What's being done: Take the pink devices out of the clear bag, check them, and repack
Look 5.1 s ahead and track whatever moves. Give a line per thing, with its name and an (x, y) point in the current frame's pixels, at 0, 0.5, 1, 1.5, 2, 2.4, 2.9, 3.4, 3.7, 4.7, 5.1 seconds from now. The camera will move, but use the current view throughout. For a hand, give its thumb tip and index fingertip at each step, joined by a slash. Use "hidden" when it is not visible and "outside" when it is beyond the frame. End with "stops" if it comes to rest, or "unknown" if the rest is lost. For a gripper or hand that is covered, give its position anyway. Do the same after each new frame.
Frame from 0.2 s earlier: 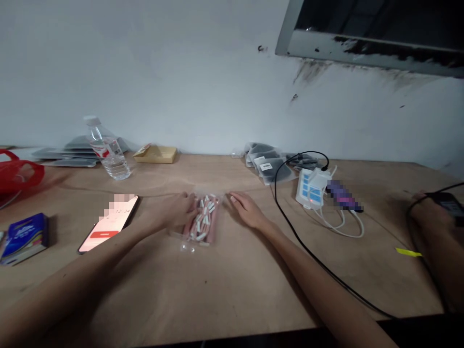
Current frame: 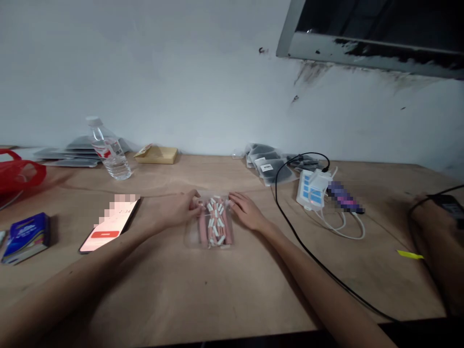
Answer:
clear plastic bag: (210, 221) (213, 225) (214, 223) (203, 215) (200, 202) (202, 205) stops
pink-handled beaded jump rope bundle: (215, 221) (218, 226) (218, 224) (207, 214) (203, 205) (208, 206) (205, 206) (205, 207) (206, 209) (206, 212) (208, 207)
left hand: (202, 206)/(199, 200) (207, 211)/(200, 198) (208, 209)/(202, 201) (214, 218)/(202, 204) (201, 218)/(208, 194) (205, 210)/(207, 193) (196, 198)/(192, 191) (207, 209)/(205, 194) (211, 219)/(208, 195) (211, 224)/(211, 198) (210, 219)/(208, 194)
right hand: (228, 203)/(223, 197) (227, 206)/(223, 196) (227, 205)/(224, 198) (225, 207)/(230, 209) (230, 202)/(226, 199) (224, 215)/(217, 198) (224, 211)/(227, 193) (220, 220)/(217, 197) (223, 216)/(222, 192) (224, 212)/(220, 210) (231, 205)/(225, 206)

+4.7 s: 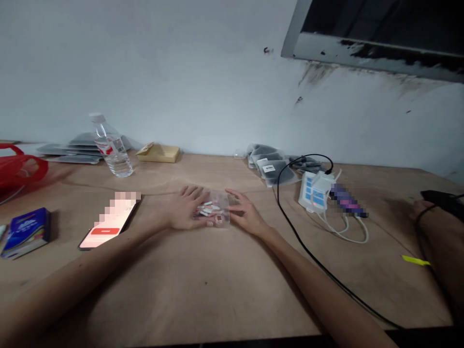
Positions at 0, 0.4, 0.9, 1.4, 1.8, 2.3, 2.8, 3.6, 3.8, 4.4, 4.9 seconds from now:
clear plastic bag: (204, 208) (204, 205) (202, 204) (199, 203) (191, 203) (186, 185) (193, 177) stops
pink-handled beaded jump rope bundle: (207, 212) (209, 206) (217, 207) (219, 207) (226, 208) (236, 201) (208, 208) (216, 209) (215, 208) (217, 203) (215, 208)
left hand: (212, 223)/(213, 198) (211, 218)/(209, 194) (208, 219)/(208, 194) (205, 218)/(204, 194) (204, 219)/(202, 189) (186, 195)/(187, 193) (196, 189)/(200, 179) (213, 220)/(215, 200) (211, 217)/(212, 202) (207, 210)/(211, 201) (220, 208)/(228, 214)
right hand: (225, 212)/(221, 210) (232, 205)/(226, 206) (229, 216)/(227, 193) (229, 214)/(225, 200) (227, 218)/(226, 195) (239, 211)/(238, 195) (207, 219)/(207, 199) (237, 186)/(225, 178) (237, 190)/(224, 181) (242, 187)/(226, 181) (217, 185)/(205, 175)

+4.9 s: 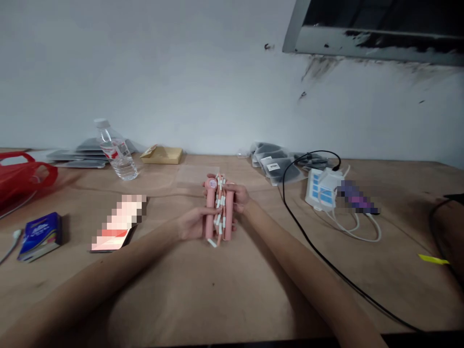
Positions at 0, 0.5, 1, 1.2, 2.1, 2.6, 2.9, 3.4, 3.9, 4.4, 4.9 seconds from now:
left hand: (225, 208)/(233, 215) (230, 217)/(230, 218) (231, 223)/(237, 218) (231, 223)/(236, 220) (232, 222)/(236, 220) (232, 221)/(237, 220) (231, 218)/(231, 216) (215, 212)/(210, 204) (220, 218)/(213, 201) stops
right hand: (221, 186)/(208, 176) (214, 181)/(204, 180) (218, 177)/(200, 183) (219, 174)/(200, 183) (221, 171)/(201, 182) (222, 170)/(200, 180) (224, 166)/(201, 175) (234, 202)/(227, 193) (227, 220)/(223, 199) (228, 220)/(226, 200) (229, 218)/(227, 200)

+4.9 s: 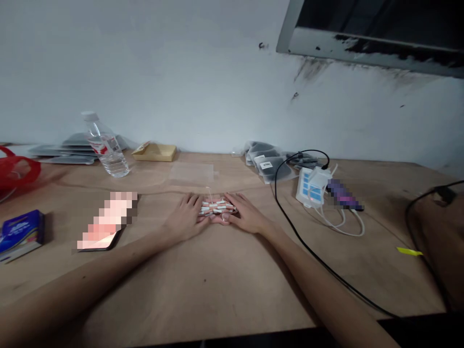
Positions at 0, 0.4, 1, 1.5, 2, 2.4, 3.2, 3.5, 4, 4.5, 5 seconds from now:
clear plastic bag: (192, 174) (192, 174) (187, 180) (186, 189) (188, 196) (192, 200) (198, 206) (208, 210) (207, 206) (200, 203) (200, 204)
pink-handled beaded jump rope bundle: (217, 210) (216, 209) (219, 212) (219, 214) (234, 199) (232, 201) (222, 207) (223, 211) (217, 208) (215, 207) (212, 208)
left hand: (211, 215)/(209, 201) (206, 206)/(209, 194) (191, 187)/(187, 181) (189, 188)/(185, 180) (201, 208)/(194, 184) (204, 212)/(198, 189) (212, 219)/(205, 191) (217, 223)/(209, 193) (216, 223)/(208, 192) (212, 220)/(205, 191) (212, 221)/(206, 190)
right hand: (222, 216)/(220, 197) (215, 222)/(210, 201) (221, 224)/(216, 199) (220, 228)/(216, 205) (231, 207)/(232, 194) (230, 210)/(232, 194) (227, 206)/(222, 198) (238, 197)/(231, 192) (232, 197)/(226, 189) (234, 214)/(229, 193) (226, 217)/(222, 196)

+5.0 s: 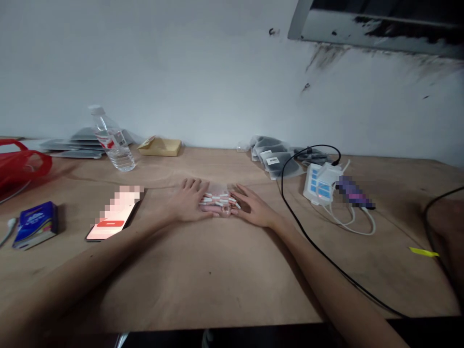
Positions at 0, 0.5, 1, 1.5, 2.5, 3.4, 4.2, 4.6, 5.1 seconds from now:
clear plastic bag: (205, 199) (207, 201) (207, 201) (207, 201) (206, 195) (217, 202) stops
left hand: (217, 215)/(211, 186) (219, 218)/(214, 187) (220, 217)/(214, 188) (219, 216)/(213, 189) (218, 207)/(209, 185) (206, 198)/(205, 188) (204, 201)/(205, 191) stops
right hand: (231, 212)/(228, 192) (225, 213)/(222, 195) (229, 204)/(226, 205) (237, 197)/(235, 189) (230, 211)/(226, 187) (234, 196)/(228, 188) (234, 205)/(228, 188) (234, 204)/(230, 189) (235, 206)/(230, 192)

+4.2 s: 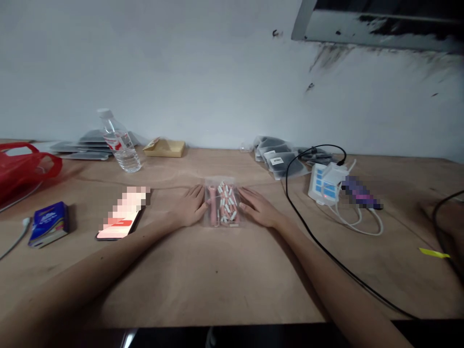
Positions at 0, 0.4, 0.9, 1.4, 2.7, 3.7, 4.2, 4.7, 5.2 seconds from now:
clear plastic bag: (220, 202) (221, 202) (221, 202) (221, 202) (207, 195) (209, 197) (213, 203) (208, 196) (208, 199)
pink-handled beaded jump rope bundle: (223, 204) (223, 203) (223, 203) (223, 203) (212, 197) (211, 199) (218, 206) (224, 198) (226, 201)
left hand: (209, 201)/(210, 192) (209, 201)/(210, 191) (209, 201)/(207, 191) (208, 201)/(206, 191) (214, 203)/(210, 186) (218, 209)/(213, 187) (221, 216)/(218, 187) (216, 209)/(213, 186) (216, 212)/(214, 186)
right hand: (239, 205)/(232, 188) (239, 204)/(234, 190) (240, 206)/(234, 192) (239, 206)/(234, 194) (235, 212)/(231, 204) (238, 202)/(233, 197) (235, 207)/(230, 202) (249, 197)/(244, 195) (235, 212)/(232, 189)

